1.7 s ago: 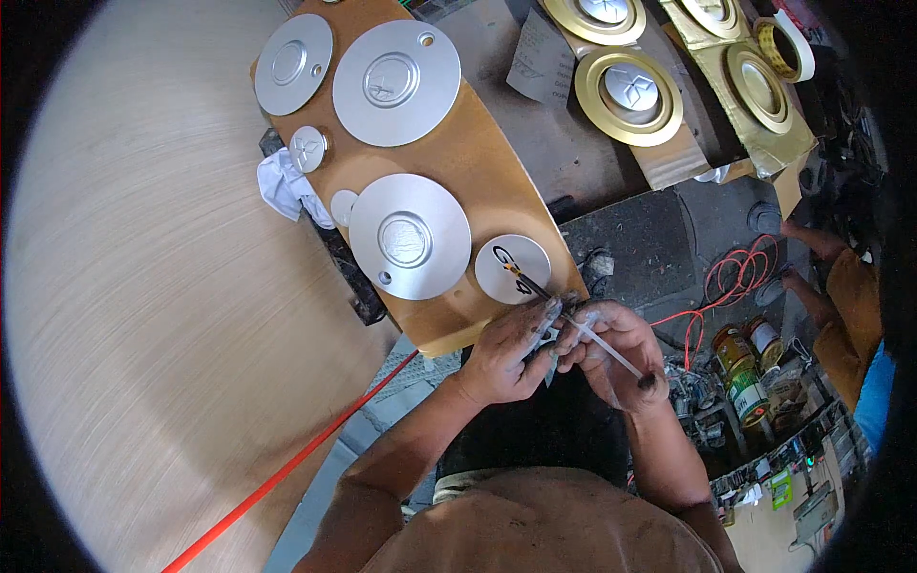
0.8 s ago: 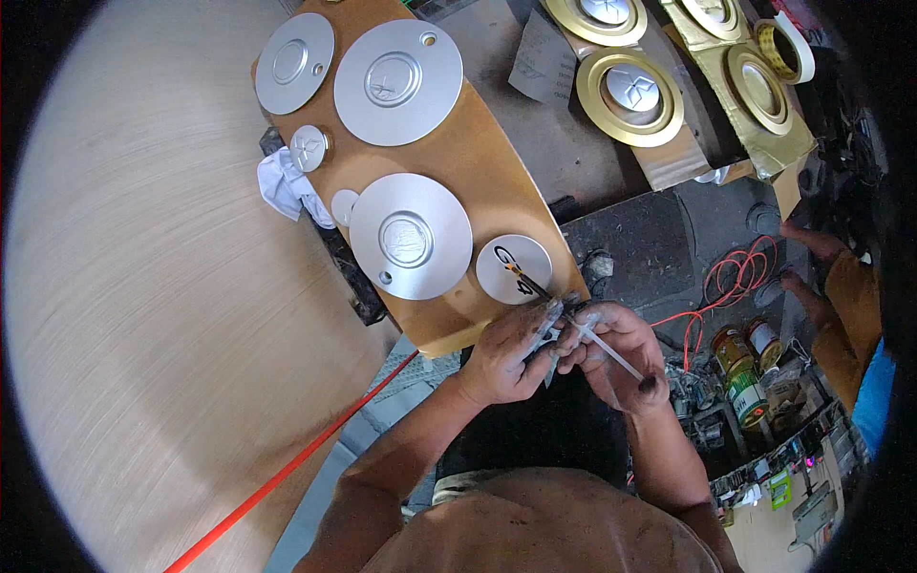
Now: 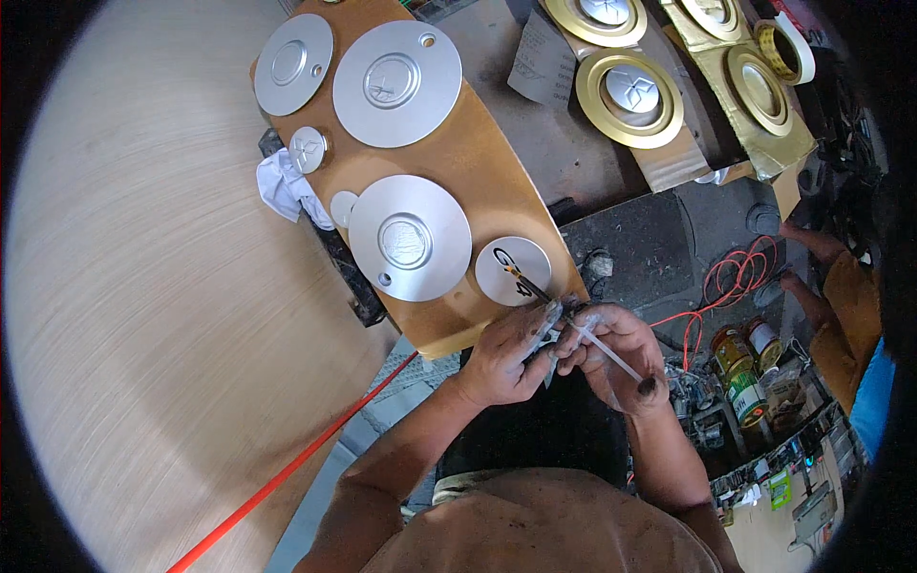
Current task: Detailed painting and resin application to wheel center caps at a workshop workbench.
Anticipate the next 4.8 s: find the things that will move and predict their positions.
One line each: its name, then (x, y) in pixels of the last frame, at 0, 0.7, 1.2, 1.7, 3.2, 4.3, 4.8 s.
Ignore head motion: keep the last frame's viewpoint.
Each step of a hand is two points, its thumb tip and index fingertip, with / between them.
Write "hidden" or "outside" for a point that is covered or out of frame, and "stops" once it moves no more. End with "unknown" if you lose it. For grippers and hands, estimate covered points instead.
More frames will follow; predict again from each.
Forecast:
silver GT4 center cap: (513, 271) (513, 271) (513, 271) (513, 271) (522, 255) (531, 251) (530, 253)
syringe of black paint: (577, 325) (577, 326) (662, 383) (722, 365) (685, 314) (651, 329) (614, 324)
left hand: (549, 349)/(555, 304) (548, 349)/(556, 305) (621, 405)/(649, 363) (541, 340)/(506, 288) (546, 273)/(483, 224) (554, 282)/(500, 221) (550, 280)/(496, 225)
right hand: (649, 400)/(581, 310) (651, 401)/(581, 310) (723, 440)/(668, 380) (734, 416)/(723, 359) (688, 296)/(682, 293) (604, 305)/(619, 300) (547, 301)/(565, 295)

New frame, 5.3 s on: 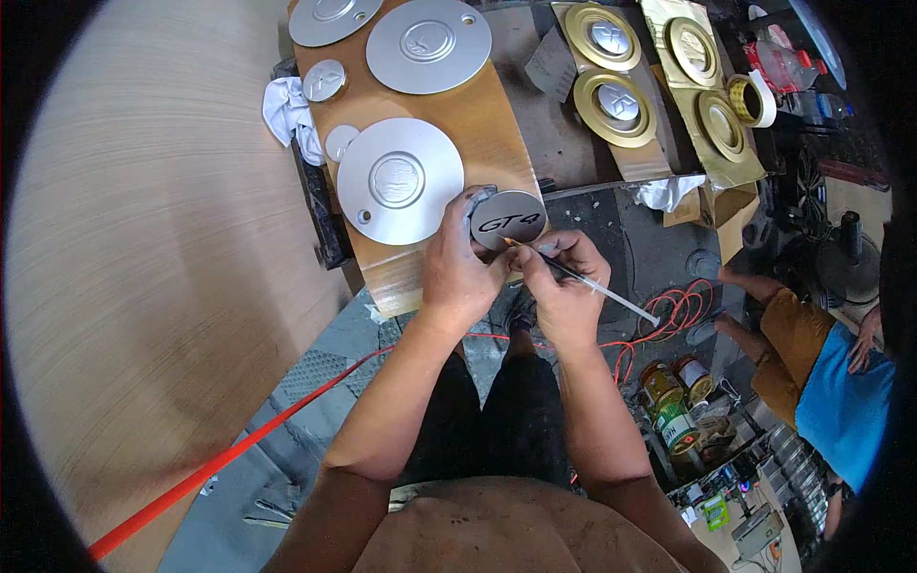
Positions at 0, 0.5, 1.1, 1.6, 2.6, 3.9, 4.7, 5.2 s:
silver GT4 center cap: (509, 221) (509, 219) (578, 297) (527, 254) (533, 225) (552, 253) (534, 231) (541, 227)
syringe of black paint: (583, 279) (636, 229) (595, 243) (697, 247) (648, 269) (682, 255) (660, 295) (639, 275)
left hand: (519, 249)/(477, 191) (525, 256)/(482, 191) (558, 334)/(598, 258) (536, 299)/(512, 215) (550, 267)/(507, 192) (555, 302)/(541, 212) (558, 272)/(513, 188) (555, 270)/(519, 192)
right hand: (522, 251)/(535, 250) (614, 219)/(610, 216) (592, 312)/(604, 311) (654, 245)/(652, 247) (591, 260)/(604, 251) (643, 257)/(633, 259) (620, 263)/(627, 265) (575, 258)/(587, 254)

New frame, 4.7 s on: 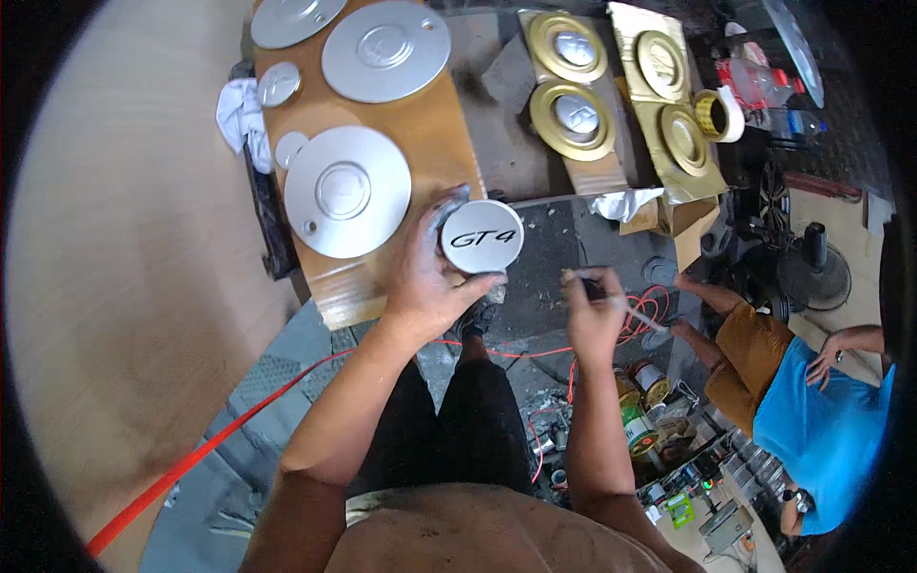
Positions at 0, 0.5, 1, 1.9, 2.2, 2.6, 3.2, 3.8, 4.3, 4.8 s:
silver GT4 center cap: (481, 238) (490, 233) (495, 233) (500, 250) stops
syringe of black paint: (613, 301) (589, 284) (576, 268) (586, 269) (585, 268) (585, 269) (586, 268) (586, 268) (585, 268) (597, 266)
left hand: (506, 279)/(462, 193) (503, 277)/(468, 197) (502, 273)/(473, 196) (494, 295)/(489, 207) stops
right hand: (572, 269)/(580, 271) (521, 267)/(535, 263) (509, 254)/(516, 249) (521, 260)/(530, 254) (520, 260)/(525, 252) (518, 259)/(523, 253) (518, 261)/(525, 252) (519, 261)/(526, 253) (518, 260)/(526, 252) (530, 260)/(538, 257)

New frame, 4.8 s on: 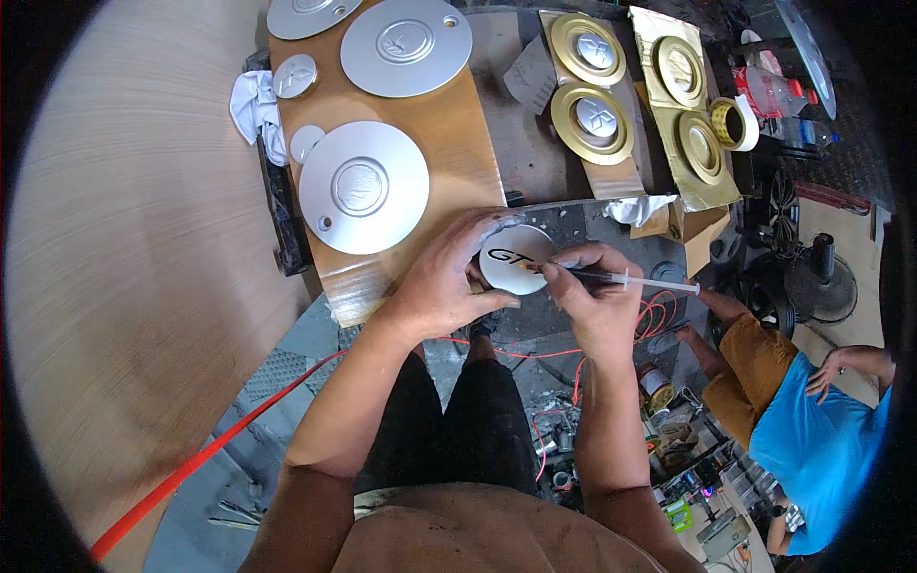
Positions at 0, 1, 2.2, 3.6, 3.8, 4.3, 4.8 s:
silver GT4 center cap: (517, 259) (493, 231) (469, 189) (453, 204) (460, 215) (466, 224) (460, 234)
syringe of black paint: (613, 278) (638, 359) (651, 370) (592, 311) (600, 314) (598, 321) (579, 322)
left hand: (513, 302)/(510, 214) (510, 271)/(467, 200) (493, 361)/(473, 325) (456, 243)/(447, 162) (471, 252)/(452, 172) (483, 259)/(445, 186) (488, 269)/(435, 201)
right hand: (548, 269)/(555, 266) (612, 351)/(619, 351) (624, 360)/(630, 361) (560, 276)/(570, 280) (574, 279)/(584, 284) (573, 288)/(584, 291) (541, 288)/(560, 293)

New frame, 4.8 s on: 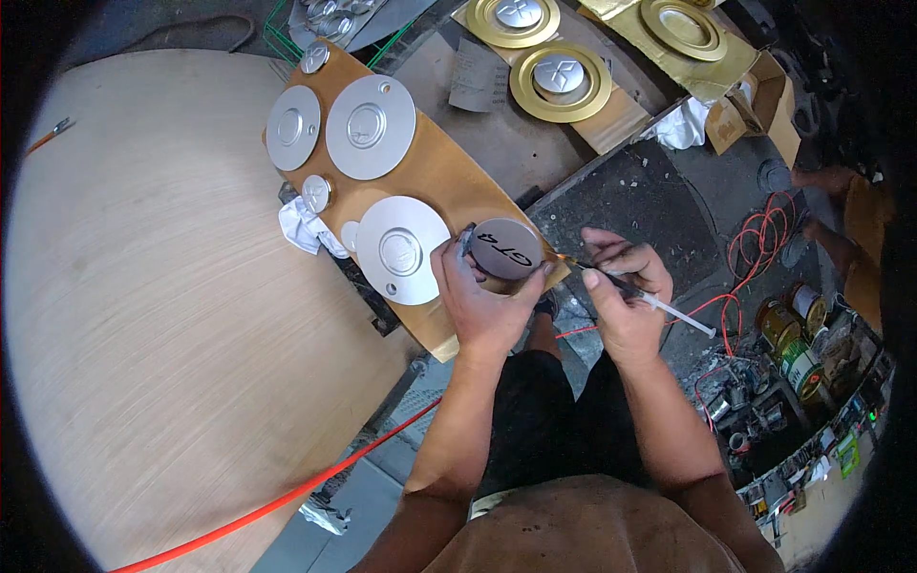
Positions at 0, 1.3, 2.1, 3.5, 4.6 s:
syringe of black paint: (636, 292) (590, 280) (581, 273) stops
left hand: (544, 270)/(468, 234) (529, 279)/(467, 228) stops
right hand: (584, 273)/(605, 270) (530, 273)/(553, 264) (524, 266)/(544, 257) stops

